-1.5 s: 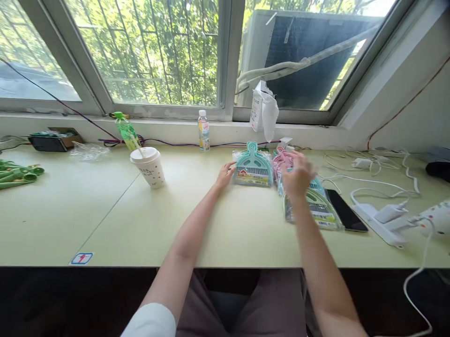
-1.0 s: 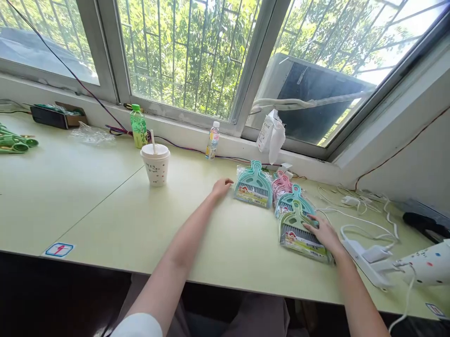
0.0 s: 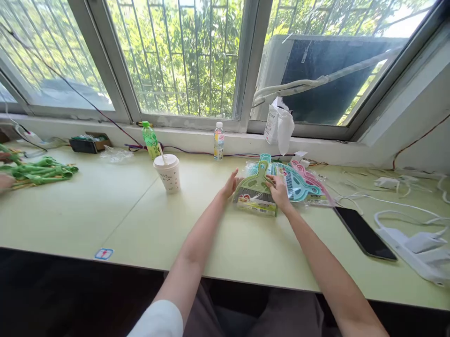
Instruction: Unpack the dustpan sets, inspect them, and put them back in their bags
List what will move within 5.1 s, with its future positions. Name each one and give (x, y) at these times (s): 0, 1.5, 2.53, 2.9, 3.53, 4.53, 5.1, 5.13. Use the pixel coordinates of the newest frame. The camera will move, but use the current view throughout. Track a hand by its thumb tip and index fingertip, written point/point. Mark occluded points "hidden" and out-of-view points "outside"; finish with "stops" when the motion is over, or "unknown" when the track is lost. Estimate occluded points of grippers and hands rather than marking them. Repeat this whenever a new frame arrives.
green dustpan: (257, 192) (243, 181) (241, 188) (242, 196) (261, 176) (226, 182) (262, 186) (261, 186)
green hand brush with grey bristles: (257, 193) (243, 182) (243, 188) (244, 196) (262, 177) (227, 184) (263, 189) (263, 189)
clear plastic bag: (256, 194) (246, 180) (244, 187) (243, 194) (222, 178) (217, 175) stops
colorful paper label card: (255, 202) (250, 188) (253, 193) (257, 198) (273, 182) (249, 212) (262, 218) (262, 218)
left hand: (238, 169)/(249, 183) (230, 181)/(229, 176) (210, 169)/(221, 175) (227, 177)/(227, 181) (199, 174)/(202, 176) (215, 170)/(217, 177) (256, 197)/(252, 185) (256, 198)/(254, 186)
right hand: (265, 180)/(264, 178) (251, 188)/(255, 188) (252, 190)/(255, 184) (252, 196)/(253, 186) (270, 182)/(275, 177) (245, 204)/(242, 197) (250, 194)/(256, 182) (250, 195)/(256, 182)

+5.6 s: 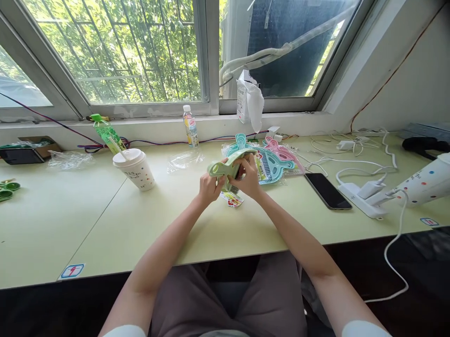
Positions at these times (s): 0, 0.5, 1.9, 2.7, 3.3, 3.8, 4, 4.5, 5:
green dustpan: (233, 163) (202, 170) (203, 194) (207, 196) (223, 190) (221, 191) (220, 191) (200, 163) (203, 165)
green hand brush with grey bristles: (233, 172) (258, 159) (220, 193) (221, 191) (223, 189) (221, 191) (220, 191) (202, 164) (205, 166)
left hand: (227, 177)/(227, 172) (185, 159)/(191, 164) (207, 173)/(208, 179) (215, 177)/(208, 181) (221, 174)/(222, 175) (221, 176)/(221, 177) (214, 183)/(216, 180) (193, 167)/(194, 162) (197, 170)/(195, 159)
right hand: (227, 177)/(232, 168) (255, 149)/(246, 156) (224, 181)/(224, 172) (228, 177)/(227, 171) (226, 172)/(223, 171) (224, 175)/(222, 175) (228, 168)/(222, 174) (226, 197)/(213, 189) (232, 198)/(220, 188)

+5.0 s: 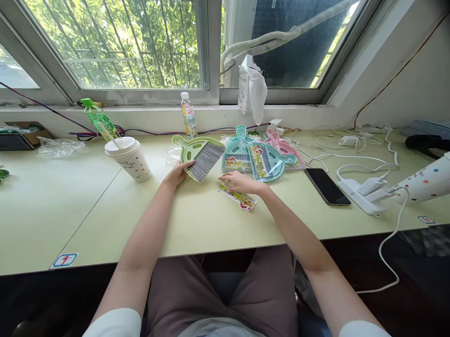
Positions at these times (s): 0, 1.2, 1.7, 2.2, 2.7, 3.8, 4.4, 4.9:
green dustpan: (201, 156) (219, 161) (218, 157) (219, 158) (221, 158) (221, 158) (220, 160) (217, 168)
green hand brush with grey bristles: (202, 158) (221, 161) (220, 158) (220, 159) (222, 159) (223, 159) (222, 161) (218, 168)
clear plastic bag: (174, 155) (174, 155) (174, 155) (174, 155) (174, 155) (188, 151) (186, 156) (176, 147)
colorful paper label card: (237, 196) (231, 166) (226, 162) (226, 163) (228, 163) (229, 163) (228, 163) (224, 169)
left hand: (194, 162)/(192, 151) (216, 167)/(215, 157) (219, 169)/(215, 155) (216, 167)/(212, 153) (188, 153)/(194, 154) (187, 167)/(194, 170) (197, 167)/(200, 166) (181, 158)/(189, 157)
right hand: (229, 191)/(218, 181) (237, 155)/(240, 162) (238, 154)/(241, 158) (226, 162)/(227, 164) (229, 163)/(230, 164) (230, 163)/(231, 163) (231, 165)/(231, 165) (224, 168)/(227, 168)

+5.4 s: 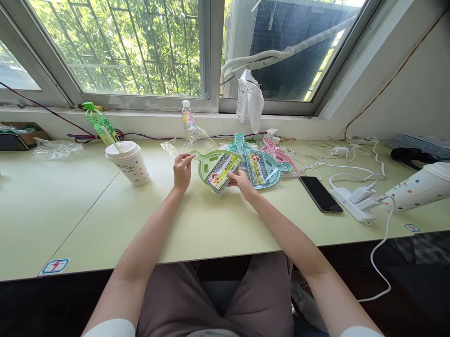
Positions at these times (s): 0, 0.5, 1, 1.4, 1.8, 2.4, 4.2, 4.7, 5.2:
green dustpan: (217, 168) (217, 167) (216, 166) (228, 157) (229, 155) (222, 162) (228, 155) (235, 164) (233, 164)
green hand brush with grey bristles: (219, 169) (218, 168) (217, 167) (229, 158) (229, 157) (224, 163) (230, 162) (236, 170) (235, 169)
clear plastic bag: (188, 143) (194, 134) (195, 129) (214, 131) (218, 134) (208, 143) (226, 144) (233, 152) (231, 152)
colorful paper label card: (224, 171) (224, 169) (223, 170) (233, 163) (234, 163) (228, 167) (229, 161) (234, 170) (233, 168)
left hand: (190, 160)/(197, 156) (198, 160)/(202, 157) (193, 150)/(198, 149) (209, 164)/(216, 160) (218, 172)/(224, 170) (210, 162)/(207, 156) (220, 171)/(220, 167) (224, 176)/(224, 172) (224, 174)/(223, 169)
right hand: (227, 172)/(227, 172) (225, 170)/(227, 171) (224, 169)/(226, 171) (233, 164)/(233, 164) (233, 164)/(235, 164) (227, 168)/(230, 167) (236, 163)/(238, 154) (234, 169)/(238, 160) unknown

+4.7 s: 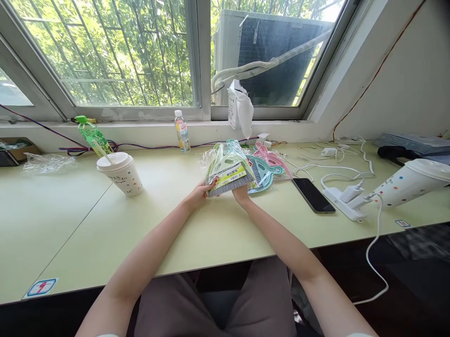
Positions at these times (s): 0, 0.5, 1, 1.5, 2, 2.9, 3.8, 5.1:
colorful paper label card: (228, 176) (227, 174) (222, 166) (223, 170) (221, 170) (220, 169) (222, 172) (222, 173)
left hand: (217, 183)/(218, 178) (217, 181)/(217, 176) (213, 178)/(212, 174) (213, 181)/(213, 177) (213, 181)/(212, 176) (212, 180)/(208, 172) (213, 181)/(209, 173) (215, 182)/(211, 176)

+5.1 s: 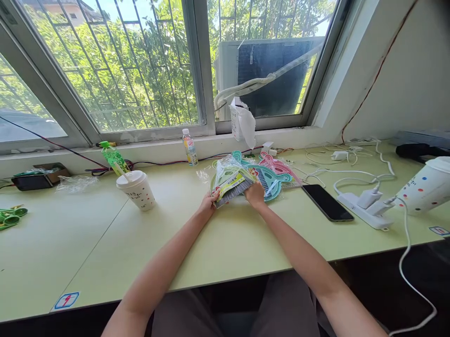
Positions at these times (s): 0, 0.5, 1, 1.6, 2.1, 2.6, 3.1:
green dustpan: (231, 181) (230, 181) (231, 181) (220, 176) (221, 178) (227, 177) (225, 182)
green hand brush with grey bristles: (233, 186) (232, 186) (233, 186) (222, 179) (223, 181) (228, 179) (226, 184)
clear plastic bag: (224, 173) (223, 173) (224, 172) (211, 168) (212, 169) (219, 165) (213, 168)
colorful paper label card: (230, 183) (229, 183) (230, 183) (222, 176) (225, 180) (232, 183) (229, 186)
left hand: (223, 193)/(219, 187) (220, 192)/(217, 186) (222, 191)/(218, 186) (214, 187)/(209, 185) (217, 187)/(210, 184) (225, 190)/(215, 183) (214, 182)/(214, 181)

